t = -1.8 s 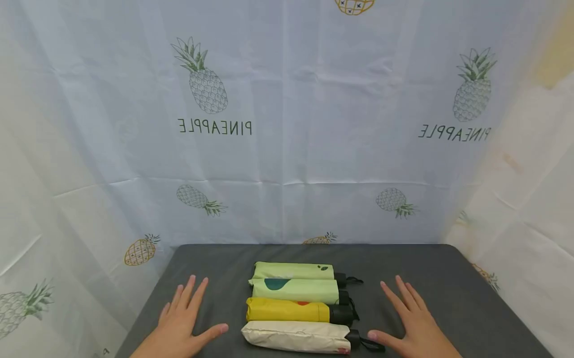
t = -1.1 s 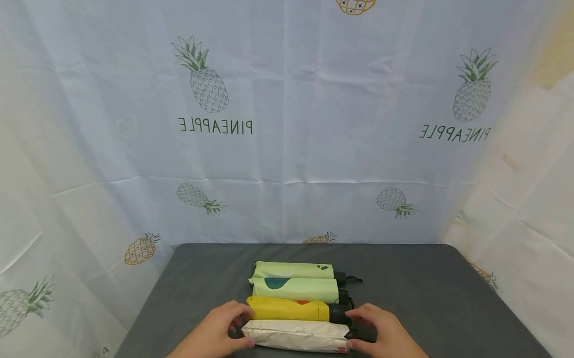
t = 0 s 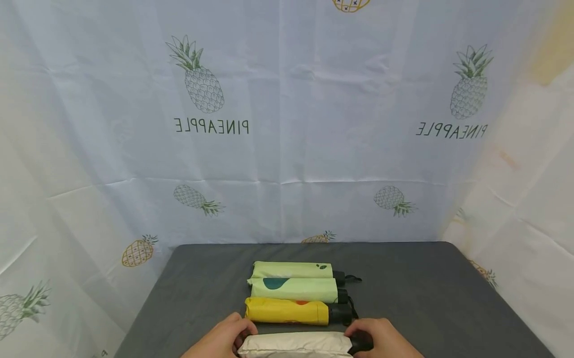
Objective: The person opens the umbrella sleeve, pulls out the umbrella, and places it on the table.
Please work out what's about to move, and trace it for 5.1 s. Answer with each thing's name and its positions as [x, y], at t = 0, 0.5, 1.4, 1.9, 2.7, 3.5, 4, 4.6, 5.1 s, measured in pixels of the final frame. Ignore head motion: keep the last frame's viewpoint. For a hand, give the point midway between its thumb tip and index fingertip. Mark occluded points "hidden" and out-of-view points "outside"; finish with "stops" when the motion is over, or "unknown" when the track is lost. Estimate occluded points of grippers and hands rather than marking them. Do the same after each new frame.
cream umbrella sleeve: [295, 345] [294, 342] [292, 274] [291, 273] [291, 272] stops
black umbrella with pale green tip: [359, 342] [358, 337] [352, 269] [352, 269] [356, 266] [358, 265] [361, 267] [362, 264] [365, 264]
left hand: [253, 355] [252, 350] [256, 276] stops
right hand: [351, 352] [349, 345] [344, 270] [344, 269] [349, 265] [358, 262] [368, 259] [378, 256] [387, 254]

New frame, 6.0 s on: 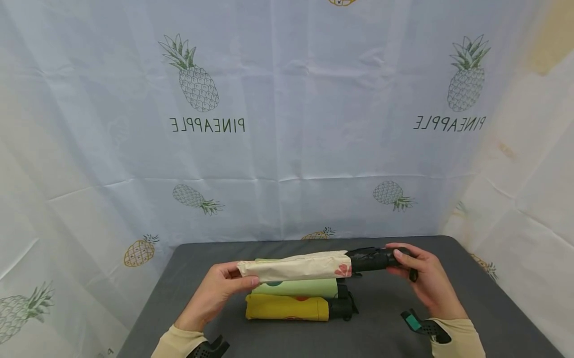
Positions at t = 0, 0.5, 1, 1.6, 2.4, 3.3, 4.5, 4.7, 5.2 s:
cream umbrella sleeve: [295, 266] [293, 265] [292, 264] [292, 265] [289, 290] [288, 340] stops
black umbrella with pale green tip: [366, 260] [368, 258] [370, 258] [377, 261] [414, 266] [398, 260] [399, 272] stops
left hand: [257, 276] [255, 275] [253, 274] [254, 275] [248, 293] [255, 342] [249, 311] [251, 315] [253, 326]
right hand: [394, 249] [405, 249] [412, 249] [420, 252] [466, 262] [431, 258] [351, 301] [342, 314] [340, 319]

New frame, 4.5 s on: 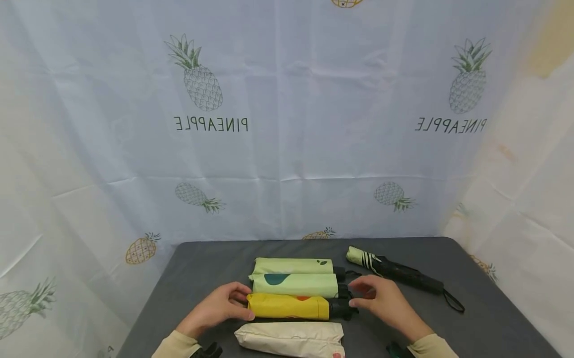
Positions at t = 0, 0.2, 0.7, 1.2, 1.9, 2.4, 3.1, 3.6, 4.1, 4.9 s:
yellow umbrella sleeve: [288, 307] [287, 308] [287, 315] [283, 279] [287, 270] stops
black umbrella with yellow tip: [340, 308] [339, 308] [337, 312] [340, 279] [341, 269] [340, 270] [344, 269] [345, 268] stops
left hand: [250, 309] [252, 313] [254, 324] [251, 286] [261, 272] stops
right hand: [352, 301] [343, 313] [341, 318] [344, 282] [344, 267] [344, 268] [351, 264] [358, 261] [363, 260] [369, 259]

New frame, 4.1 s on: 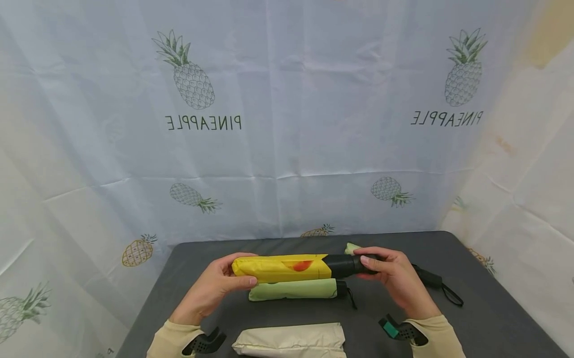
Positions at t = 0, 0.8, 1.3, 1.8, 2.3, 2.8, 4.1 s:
black umbrella with yellow tip: [343, 266] [345, 264] [346, 264] [347, 264] [350, 263] [353, 263] [358, 262]
right hand: [359, 257] [366, 256] [370, 255] [375, 254] [382, 253] [386, 254] [398, 252]

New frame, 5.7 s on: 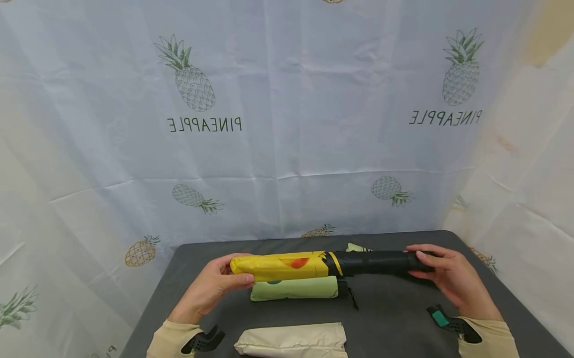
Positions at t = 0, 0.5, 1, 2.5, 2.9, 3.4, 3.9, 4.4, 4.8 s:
yellow umbrella sleeve: [279, 266] [274, 272] [275, 300] [285, 312] stops
black umbrella with yellow tip: [372, 263] [399, 264] [415, 275] [417, 288] stops
light green sleeve with teal patch: [294, 288] [294, 288] [294, 288] [294, 288] [294, 288] [292, 283] [292, 284] [290, 285] [287, 274]
black folding umbrella: [343, 287] [343, 287] [343, 287] [343, 287] [343, 287] [341, 286] [342, 286] [340, 286] [342, 276]
left hand: [252, 270] [248, 276] [249, 298] [251, 289] [251, 283] [252, 290] [254, 296] [254, 292] [250, 278]
right hand: [416, 252] [451, 260] [467, 275] [439, 267] [353, 270] [339, 290] [340, 292] [338, 292] [338, 279]

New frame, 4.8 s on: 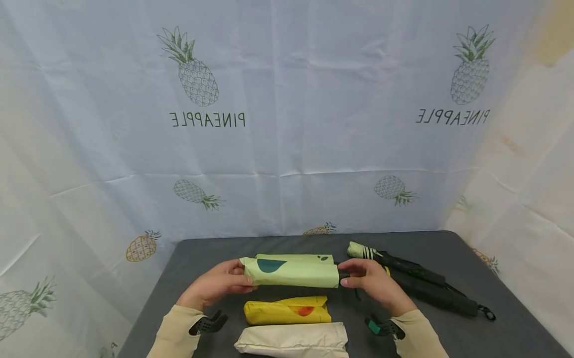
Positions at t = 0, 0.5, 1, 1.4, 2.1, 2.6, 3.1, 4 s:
black folding umbrella: [344, 275] [347, 263] [350, 263] stops
left hand: [252, 276] [257, 269] [260, 270] [261, 269] [260, 267] stops
right hand: [340, 279] [342, 264] [343, 264] [345, 264] [349, 262] [352, 260] [356, 257] [363, 255]

